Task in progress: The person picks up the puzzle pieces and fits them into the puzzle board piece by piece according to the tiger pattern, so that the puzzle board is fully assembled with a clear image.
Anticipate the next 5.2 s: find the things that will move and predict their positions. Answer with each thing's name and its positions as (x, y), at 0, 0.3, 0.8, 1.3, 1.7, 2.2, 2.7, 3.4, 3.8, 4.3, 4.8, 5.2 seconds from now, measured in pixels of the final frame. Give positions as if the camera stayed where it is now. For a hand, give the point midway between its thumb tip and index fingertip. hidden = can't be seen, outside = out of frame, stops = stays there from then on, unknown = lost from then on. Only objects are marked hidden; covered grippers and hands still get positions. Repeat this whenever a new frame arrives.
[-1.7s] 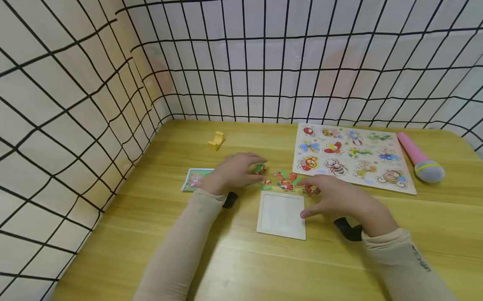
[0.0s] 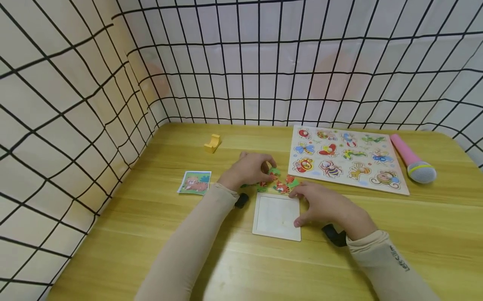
green and orange corner puzzle piece: (273, 173) (269, 176) (264, 196) (267, 207) stops
left hand: (278, 173) (274, 175) (267, 196) (268, 206) (269, 203) (268, 203) (268, 204) (268, 204) (263, 181) (260, 163) stops

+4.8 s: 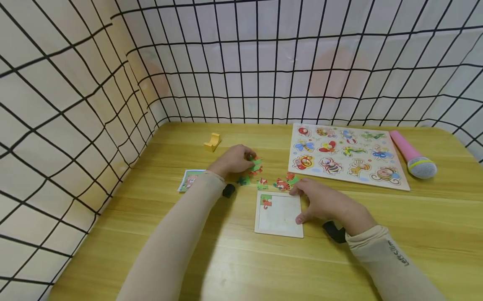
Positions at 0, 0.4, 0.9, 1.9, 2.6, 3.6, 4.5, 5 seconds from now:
green edge puzzle piece with orange patch: (255, 162) (255, 162) (255, 161) (258, 157) (267, 174) (278, 201) stops
left hand: (259, 160) (257, 161) (257, 160) (264, 157) (271, 176) (283, 204) (279, 202) (278, 202)

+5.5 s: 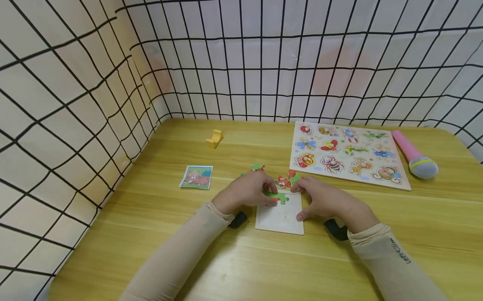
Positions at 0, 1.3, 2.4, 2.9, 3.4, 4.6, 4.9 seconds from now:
green foliage corner puzzle piece: hidden hidden (246, 178) (247, 177) (247, 177) (268, 185) (274, 190)
left hand: (279, 200) (277, 194) (254, 185) (252, 179) (252, 179) (272, 189) (277, 194)

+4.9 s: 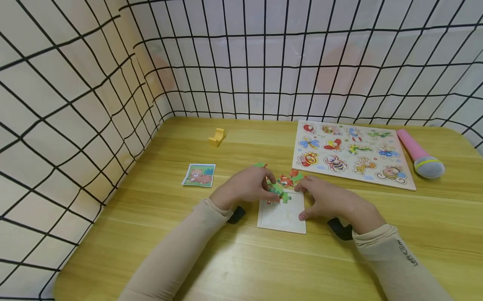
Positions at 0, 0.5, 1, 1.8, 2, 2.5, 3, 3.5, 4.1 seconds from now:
green foliage corner puzzle piece: (276, 189) (283, 195) (286, 198) (293, 200) stops
left hand: (280, 193) (287, 198) (285, 197) (291, 200) (291, 199) (292, 199) (291, 199) (292, 198) (287, 194)

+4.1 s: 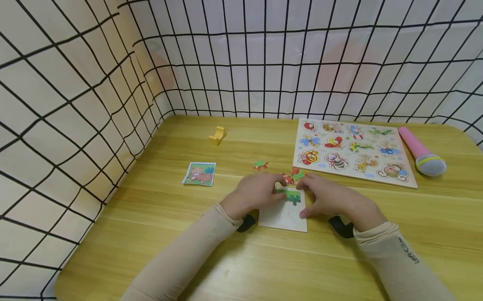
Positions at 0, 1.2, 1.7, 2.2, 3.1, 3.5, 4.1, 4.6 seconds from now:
orange and white tiger puzzle piece: (288, 179) (288, 179) (288, 179) (288, 179) (288, 179) (288, 179) (290, 179) (299, 181)
left hand: (288, 192) (266, 195) (266, 194) (267, 195) (270, 196) stops
right hand: (299, 202) (299, 203) (303, 200) (312, 190) (310, 186) (309, 185) (300, 182) (304, 184)

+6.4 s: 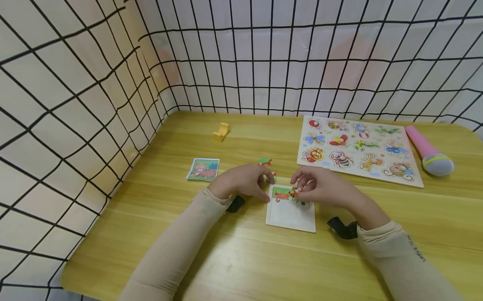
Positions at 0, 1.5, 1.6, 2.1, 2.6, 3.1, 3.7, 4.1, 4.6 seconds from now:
orange and white tiger puzzle piece: (294, 192) (277, 203) stops
right hand: (297, 192) (283, 207) (283, 207) (284, 207) (283, 207) (284, 207) (304, 194) (323, 187) (325, 192)

